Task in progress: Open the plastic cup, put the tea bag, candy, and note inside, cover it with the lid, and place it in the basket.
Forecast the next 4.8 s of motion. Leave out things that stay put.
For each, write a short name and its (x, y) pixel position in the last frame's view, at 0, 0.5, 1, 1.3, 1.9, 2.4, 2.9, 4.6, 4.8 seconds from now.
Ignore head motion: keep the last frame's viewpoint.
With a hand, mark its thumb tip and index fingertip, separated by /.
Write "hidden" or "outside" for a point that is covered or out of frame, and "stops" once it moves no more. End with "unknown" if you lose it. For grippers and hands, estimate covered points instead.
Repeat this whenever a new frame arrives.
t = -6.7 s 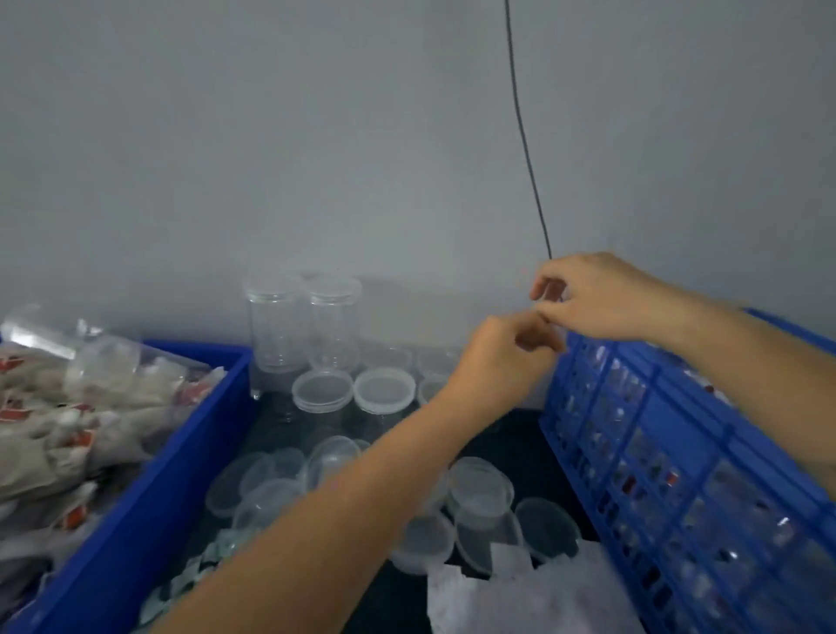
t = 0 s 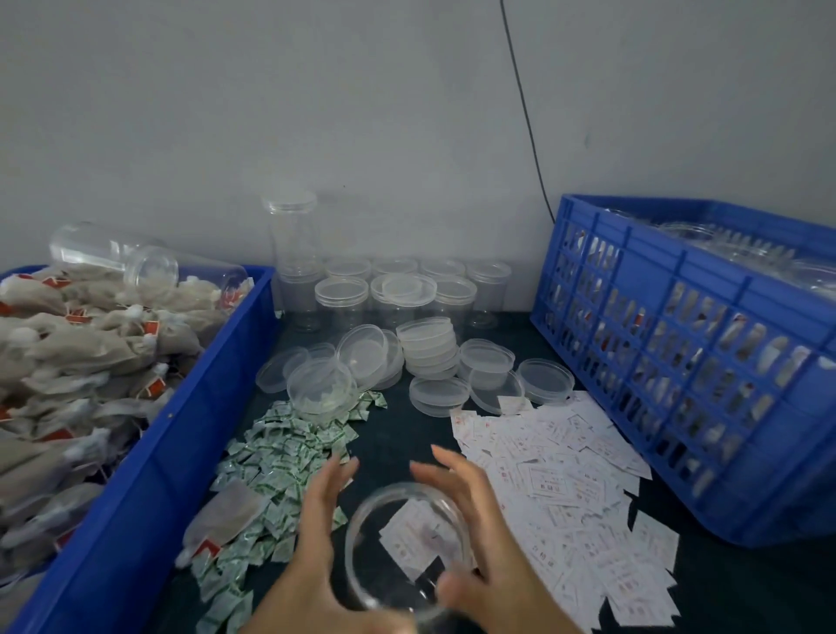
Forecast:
clear plastic cup: (408, 556) (342, 554) (342, 542) stops
white tea bag with red tag: hidden hidden hidden hidden (94, 382) (349, 624) stops
white tea bag with red tag: hidden hidden hidden hidden hidden hidden hidden (94, 435) (196, 388)
left hand: outside/(377, 459) (148, 364)/(162, 346) (149, 448)/(137, 422) (117, 448)/(117, 429) (132, 341)/(126, 358) (305, 401)/(303, 400) (88, 464)/(81, 440) (97, 448)/(105, 433) (220, 415)/(195, 393)
right hand: (401, 584)/(421, 457) outside/(340, 495) (286, 618)/(346, 484) (290, 621)/(351, 481) stops

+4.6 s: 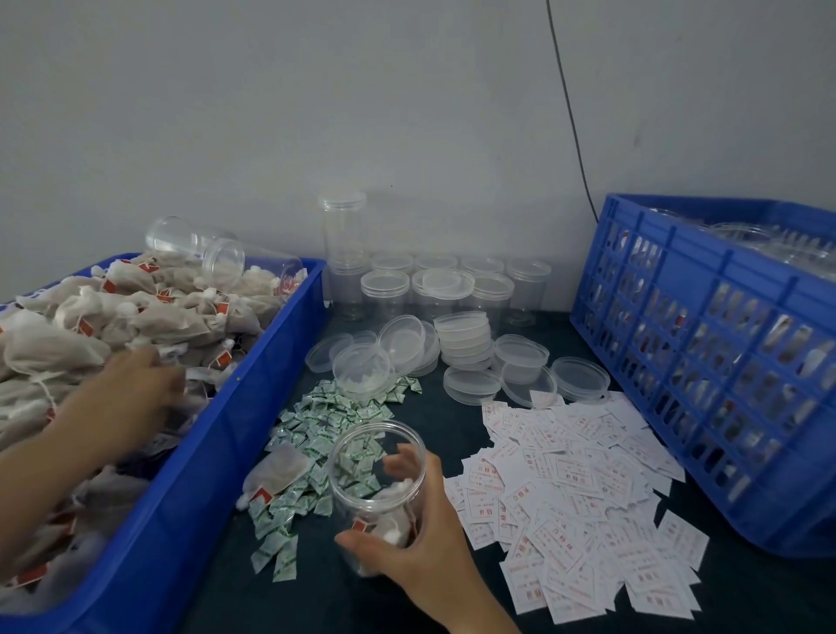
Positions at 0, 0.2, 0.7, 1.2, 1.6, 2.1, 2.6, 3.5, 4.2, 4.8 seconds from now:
white tea bag with red tag: (176, 392) (260, 354) (386, 516) (386, 516) (386, 516) hidden hidden hidden hidden hidden
white tea bag with red tag: hidden hidden hidden (163, 397) (349, 389) (388, 484) stops
left hand: (179, 403)/(185, 391) (279, 378)/(261, 357) (176, 380)/(191, 334) (156, 391)/(143, 373) (380, 398)/(384, 380) (163, 423)/(158, 392) (143, 424)/(122, 398) (410, 485)/(376, 385) (418, 506)/(396, 429) (433, 505)/(397, 414)
right hand: (332, 550)/(387, 445) (333, 549)/(387, 446) (333, 543)/(386, 446) (335, 543)/(386, 448) (336, 545)/(388, 444) (338, 540)/(389, 437) (336, 538)/(388, 438) (337, 541)/(383, 444) (374, 454)/(370, 458) (386, 379)/(402, 371)

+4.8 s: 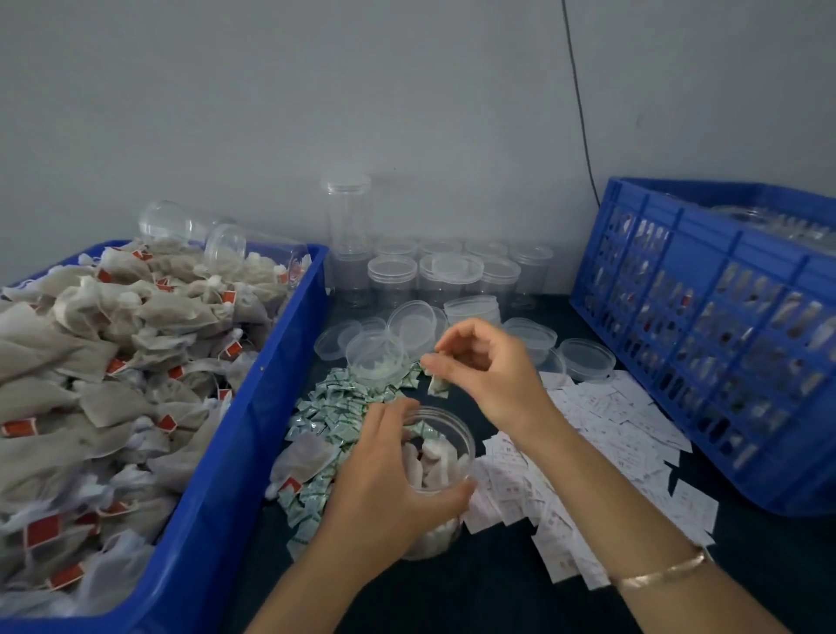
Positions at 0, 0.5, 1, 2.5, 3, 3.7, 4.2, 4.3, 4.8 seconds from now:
clear plastic cup: (434, 481) (462, 485) (463, 485) (800, 217) outside outside outside outside outside
small green candy packet: (439, 384) (456, 471) (456, 471) hidden hidden hidden hidden hidden hidden
white paper note with red print: hidden (516, 462) (511, 458) hidden outside outside hidden hidden hidden
left hand: (480, 484)/(433, 398) (513, 491)/(454, 397) (510, 489)/(453, 399) outside/(714, 47) outside (823, 205)/(825, 187) (821, 248)/(799, 257) (823, 244)/(798, 251) (823, 245)/(811, 249)
right hand: (420, 363)/(436, 355) (492, 486)/(496, 437) (503, 457)/(511, 449) (791, 171)/(697, 149) outside outside (803, 230)/(835, 225) (796, 230)/(829, 226) (808, 232)/outside

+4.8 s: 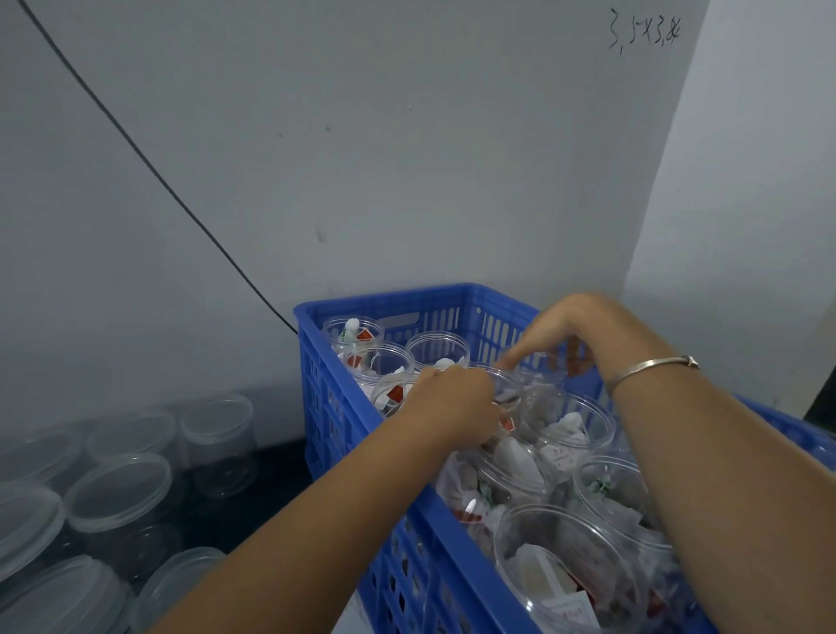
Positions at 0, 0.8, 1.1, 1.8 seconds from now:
left hand: (500, 401)/(490, 411) (495, 370)/(493, 373) (432, 323)/(434, 306) outside
right hand: (493, 368)/(525, 348) (532, 369)/(541, 354) (477, 317)/(482, 328) outside

